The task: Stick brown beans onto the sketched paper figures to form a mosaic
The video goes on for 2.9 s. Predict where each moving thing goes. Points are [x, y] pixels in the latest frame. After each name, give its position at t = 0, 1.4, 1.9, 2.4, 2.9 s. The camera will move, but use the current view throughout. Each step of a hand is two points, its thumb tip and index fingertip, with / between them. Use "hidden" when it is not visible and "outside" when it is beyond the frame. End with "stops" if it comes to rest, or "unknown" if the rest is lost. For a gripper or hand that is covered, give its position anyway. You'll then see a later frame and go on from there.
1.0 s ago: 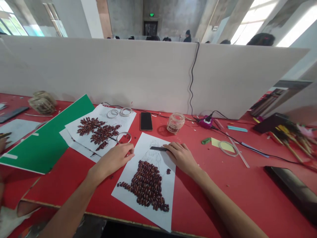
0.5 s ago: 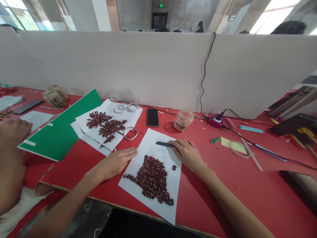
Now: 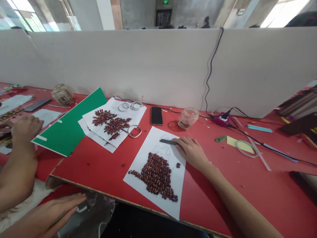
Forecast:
yellow utility knife: [174, 143] [177, 143] [182, 140] [180, 141] [180, 148]
left hand: [73, 202]/[89, 192] [148, 144]/[159, 142] [136, 135]/[136, 138] [156, 151]/[159, 141] [153, 145]/[159, 142]
right hand: [177, 144]/[174, 140] [179, 144]/[176, 139] [184, 142]/[181, 137] [181, 143]/[177, 139] [184, 148]/[177, 145]

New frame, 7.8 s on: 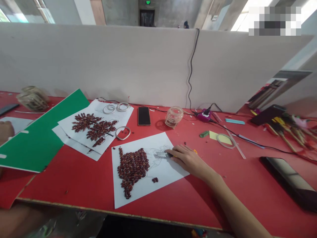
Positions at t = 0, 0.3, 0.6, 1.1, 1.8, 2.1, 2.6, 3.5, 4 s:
yellow utility knife: [173, 154] [172, 155] [172, 153] [171, 159] [171, 158] [171, 158] [171, 157] [166, 156] [163, 152]
right hand: [172, 157]/[165, 152] [172, 156]/[165, 151] [174, 155]/[166, 149] [168, 163]/[162, 160] [169, 161]/[162, 158] [169, 161]/[162, 158] [169, 160]/[161, 157] [165, 154]/[165, 155] [162, 149]/[163, 151]

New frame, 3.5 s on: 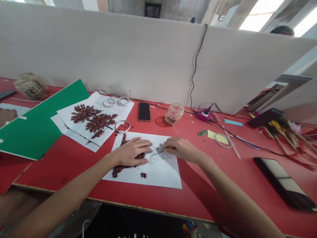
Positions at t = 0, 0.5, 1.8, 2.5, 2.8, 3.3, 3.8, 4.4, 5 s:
left hand: [148, 161]/[153, 152] [146, 156]/[149, 156] stops
right hand: [165, 149]/[164, 150] [162, 145]/[163, 146] [167, 150]/[169, 152] [170, 150]/[171, 151] [171, 155]/[165, 153] stops

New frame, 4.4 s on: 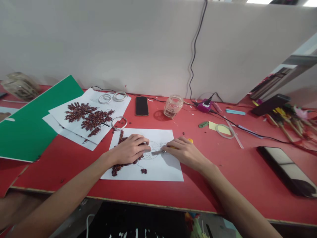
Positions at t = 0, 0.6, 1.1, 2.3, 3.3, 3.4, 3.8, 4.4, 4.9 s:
yellow utility knife: [168, 148] [167, 148] [169, 149] [168, 150] [169, 146] [170, 145] [172, 131] [185, 142] [185, 142]
thin white tape roll: [119, 123] [119, 123] [119, 123] [119, 123] [119, 123] [119, 123] [119, 122] [142, 123] [144, 127]
left hand: [144, 151]/[150, 151] [146, 151]/[150, 151] [153, 147]/[149, 151] [141, 130]/[141, 134] unknown
right hand: [171, 148]/[163, 148] [170, 148]/[162, 148] [170, 150]/[162, 148] [169, 150]/[162, 149] [167, 145]/[166, 147] [168, 144]/[167, 145] [176, 135]/[172, 132] [158, 132]/[156, 120] [151, 129]/[147, 127]

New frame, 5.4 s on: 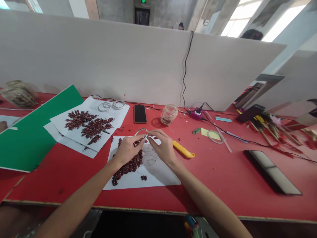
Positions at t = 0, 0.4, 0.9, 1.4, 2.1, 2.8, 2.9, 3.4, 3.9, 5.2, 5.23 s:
thin white tape roll: [141, 136] [141, 134] [142, 135] [141, 140] [118, 131] stops
left hand: [145, 140]/[149, 136] [145, 139]/[147, 137] [145, 140]/[148, 139] [144, 140]/[146, 142] [142, 133]/[143, 134] [149, 149]/[147, 150] [148, 151]/[147, 152] [148, 150]/[149, 152] [148, 149]/[149, 152] [150, 147]/[148, 146] [151, 148]/[148, 145]
right hand: [149, 137]/[146, 133] [149, 138]/[149, 137] [150, 139]/[150, 131] [149, 140]/[147, 141] [150, 143]/[147, 136] [168, 151]/[163, 144] [165, 154]/[161, 147] [164, 156]/[158, 150] [161, 161]/[152, 158] [160, 163]/[150, 158] [159, 163]/[150, 158]

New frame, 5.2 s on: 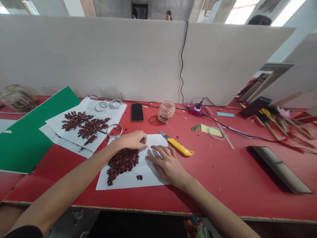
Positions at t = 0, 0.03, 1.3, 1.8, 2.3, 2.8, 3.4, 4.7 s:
sketched paper with bean dress mosaic: [138, 160] [138, 160] [138, 160] [135, 164] stops
yellow utility knife: [176, 144] [176, 144] [168, 141] [167, 156] [168, 158] [168, 158] [167, 160] [169, 162]
left hand: [147, 146]/[145, 144] [147, 147]/[145, 144] [141, 162]/[143, 143] [139, 162]/[146, 148] unknown
right hand: [156, 162]/[146, 157] [156, 161]/[146, 157] [174, 142]/[169, 142] [167, 156]/[163, 153] [169, 158]/[164, 155] [169, 158]/[163, 155] [170, 160]/[165, 156] [172, 163]/[167, 159]

